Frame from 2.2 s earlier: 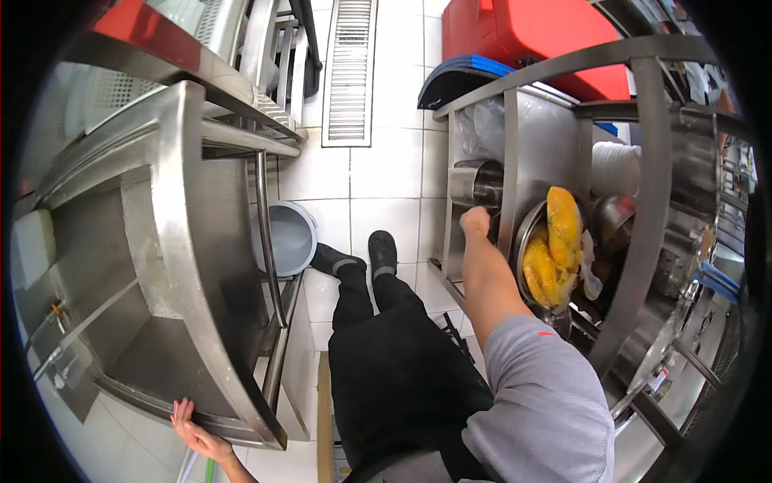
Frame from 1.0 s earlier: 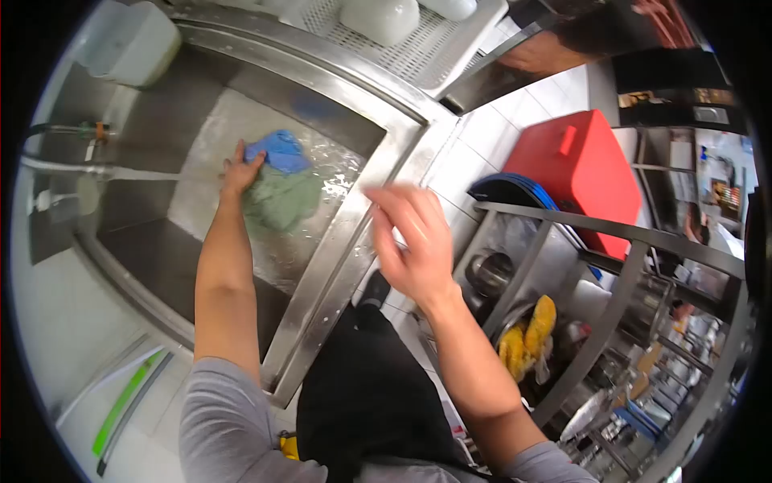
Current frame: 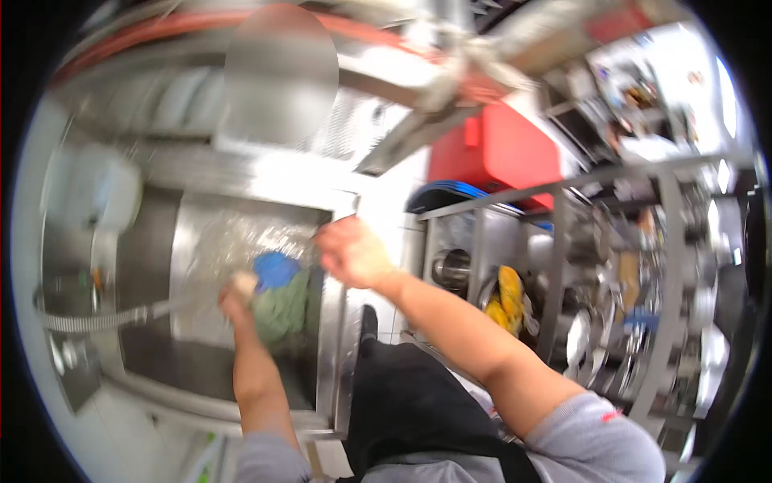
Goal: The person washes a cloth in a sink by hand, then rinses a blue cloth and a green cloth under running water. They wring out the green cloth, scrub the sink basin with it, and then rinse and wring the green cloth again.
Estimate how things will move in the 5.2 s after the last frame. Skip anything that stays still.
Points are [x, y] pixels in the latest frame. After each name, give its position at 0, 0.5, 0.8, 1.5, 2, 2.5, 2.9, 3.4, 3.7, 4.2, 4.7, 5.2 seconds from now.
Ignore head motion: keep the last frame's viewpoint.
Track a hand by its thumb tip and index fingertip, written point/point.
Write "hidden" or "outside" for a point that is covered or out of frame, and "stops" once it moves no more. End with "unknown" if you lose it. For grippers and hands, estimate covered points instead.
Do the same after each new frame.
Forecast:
beige cloth: [244, 285] [221, 290] [219, 293] [206, 322] [206, 288] [212, 314] [190, 321] [216, 279] [213, 332] [204, 278] [213, 327] [211, 287]
left hand: [224, 283]/[229, 275] [190, 264]/[198, 261] [187, 274]/[187, 269] [173, 307]/[186, 301] [171, 335]/[171, 326] [186, 305]/[195, 304] [170, 322]/[175, 305] [184, 308]/[192, 292] [169, 325]/[175, 316] [183, 313]/[192, 300] [172, 306]/[188, 285] [187, 304]/[190, 295]
right hand: [329, 252]/[322, 242] [336, 257]/[339, 255] [323, 263]/[327, 255] [172, 302]/[171, 298] [165, 294]/[176, 294] [180, 306]/[177, 299] [188, 313]/[196, 305] [171, 324]/[173, 317] [192, 327]/[188, 315] [160, 332]/[169, 322] [168, 302]/[173, 293] [161, 317]/[166, 317]

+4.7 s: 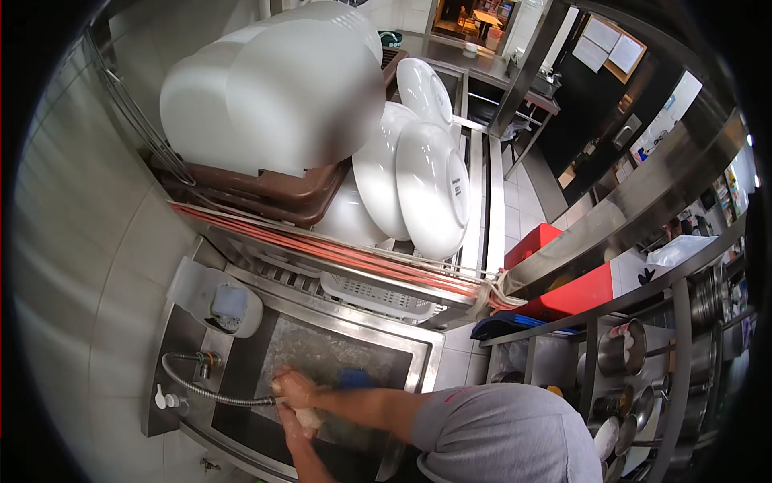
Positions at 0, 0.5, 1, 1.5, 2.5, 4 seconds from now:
beige cloth: [306, 415] [311, 389] [304, 416] [305, 405] [305, 414] [299, 384]
left hand: [275, 394]/[290, 383] [287, 396]/[288, 390] [280, 397]/[287, 389] [277, 397]/[275, 391] [282, 402]/[284, 399] [280, 407]/[286, 402]
right hand: [276, 392]/[280, 387] [270, 401]/[272, 402] [277, 391]/[281, 390] [290, 402]/[294, 395] [280, 397]/[280, 393] [274, 415]/[280, 414]

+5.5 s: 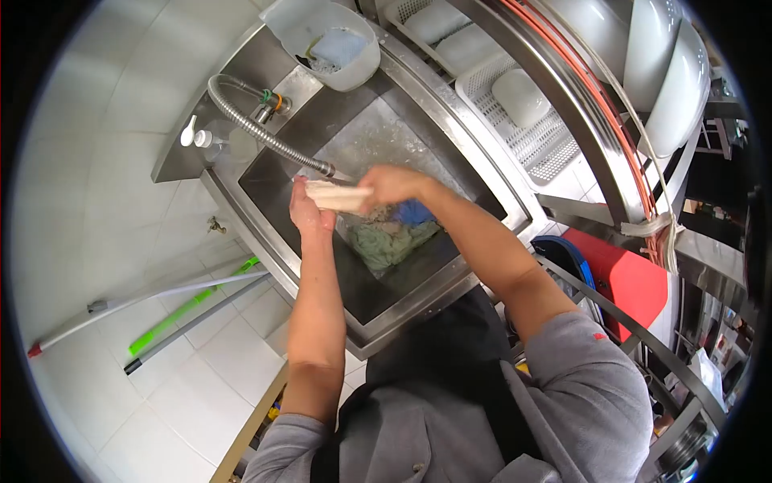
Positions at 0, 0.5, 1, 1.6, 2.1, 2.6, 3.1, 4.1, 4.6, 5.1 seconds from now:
beige cloth: [337, 197] [387, 188] [348, 203] [353, 208] [342, 199] [331, 195] [370, 191] [344, 205] [349, 211] [358, 204]
left hand: [310, 173]/[317, 166] [343, 166]/[360, 164] [317, 181]/[328, 174] [330, 180]/[337, 182] [328, 176]/[331, 179] [308, 174]/[323, 174] [334, 173]/[351, 171] [322, 185]/[331, 180] [339, 177]/[353, 173] [345, 185]/[342, 182]
right hand: [358, 194]/[357, 186] [337, 162]/[341, 163] [339, 185]/[337, 176] [328, 157]/[339, 160] [340, 189]/[343, 179] [344, 197]/[352, 192] [313, 190]/[322, 188] [331, 165]/[331, 173] [340, 167]/[339, 163] [342, 175]/[338, 169]

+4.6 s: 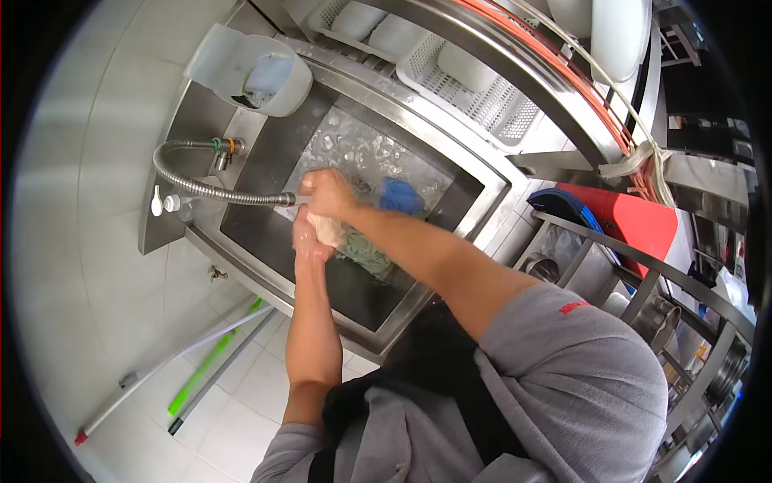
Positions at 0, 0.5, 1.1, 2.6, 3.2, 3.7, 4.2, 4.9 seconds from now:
beige cloth: [327, 228] [334, 219] [326, 227] [346, 190] [329, 232] [336, 192] [325, 209] hidden
left hand: [308, 198]/[321, 190] [315, 204]/[312, 202] [279, 200]/[285, 190] [286, 188]/[303, 175] [287, 201]/[306, 195] [308, 206]/[303, 199] [319, 199]/[319, 200] [328, 230]/[305, 205]
right hand: [304, 190]/[303, 186] [307, 198]/[303, 192] [308, 202]/[312, 195] [281, 195]/[287, 197] [302, 218]/[309, 193] [288, 206]/[298, 209] [325, 196]/[327, 167] [315, 232]/[297, 222]

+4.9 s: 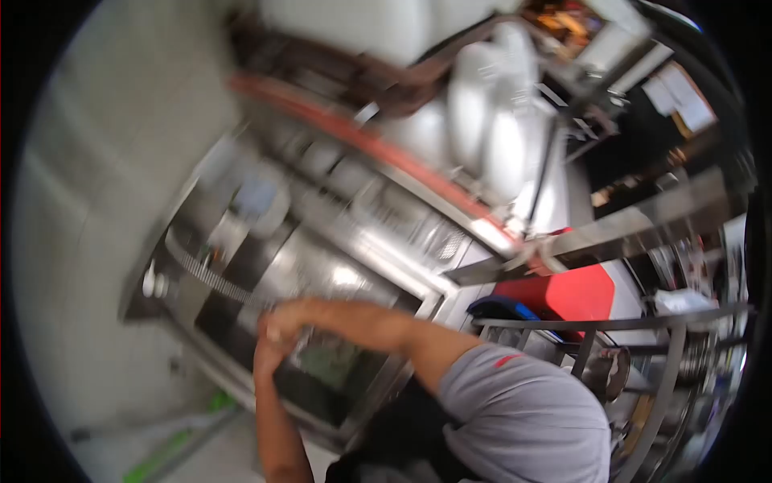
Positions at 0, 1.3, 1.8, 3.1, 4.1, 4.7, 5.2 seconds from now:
beige cloth: hidden [288, 345] [287, 312] [230, 401] [274, 409] hidden hidden
grey-brown cloth: hidden hidden [325, 331] [325, 331] [324, 340] [286, 306] [290, 317]
left hand: [293, 338]/[272, 315] [294, 321]/[298, 313] [286, 307]/[274, 296] [235, 400]/[224, 393] [261, 406]/[250, 405] [289, 310]/[284, 302] [261, 308]/[267, 305]
right hand: [285, 337]/[269, 327] [290, 318]/[265, 319] [293, 313]/[285, 300] [248, 375]/[250, 380] [317, 340]/[320, 333] [278, 301]/[278, 297] [276, 296]/[276, 299]

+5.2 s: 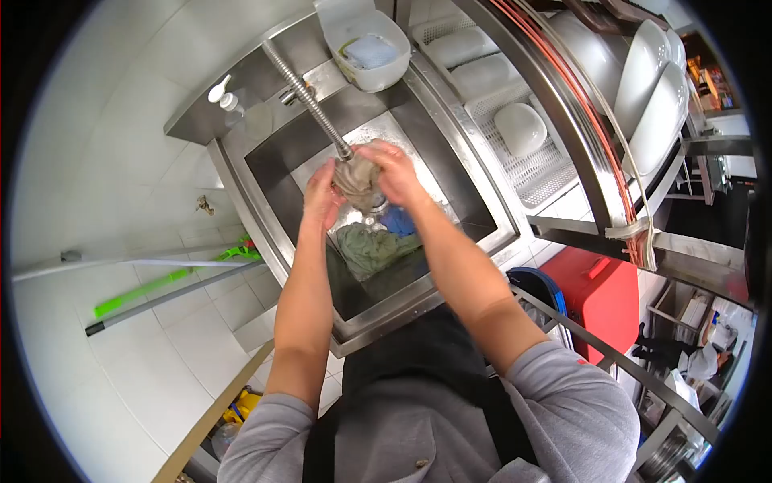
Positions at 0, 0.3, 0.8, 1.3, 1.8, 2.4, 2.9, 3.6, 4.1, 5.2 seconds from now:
grey-brown cloth: [358, 181] [380, 179] [326, 182] [316, 177] [326, 187] [353, 176] [344, 213] [348, 206] [341, 210] [350, 212]
left hand: [332, 160]/[339, 160] [354, 161]/[367, 161] [326, 166]/[328, 163] [340, 164]/[354, 165] [344, 198]/[335, 167] [333, 179]/[345, 178] [333, 175]/[347, 179] [329, 179]/[342, 179] [333, 172]/[355, 175] [350, 199]/[358, 196]
right hand: [359, 149]/[356, 153] [347, 155]/[350, 162] [339, 188]/[345, 177] [340, 166]/[342, 164] [339, 190]/[341, 185] [316, 185]/[327, 182] [330, 172]/[329, 169] [338, 167]/[336, 170] [332, 149]/[339, 153] [354, 173]/[356, 173]

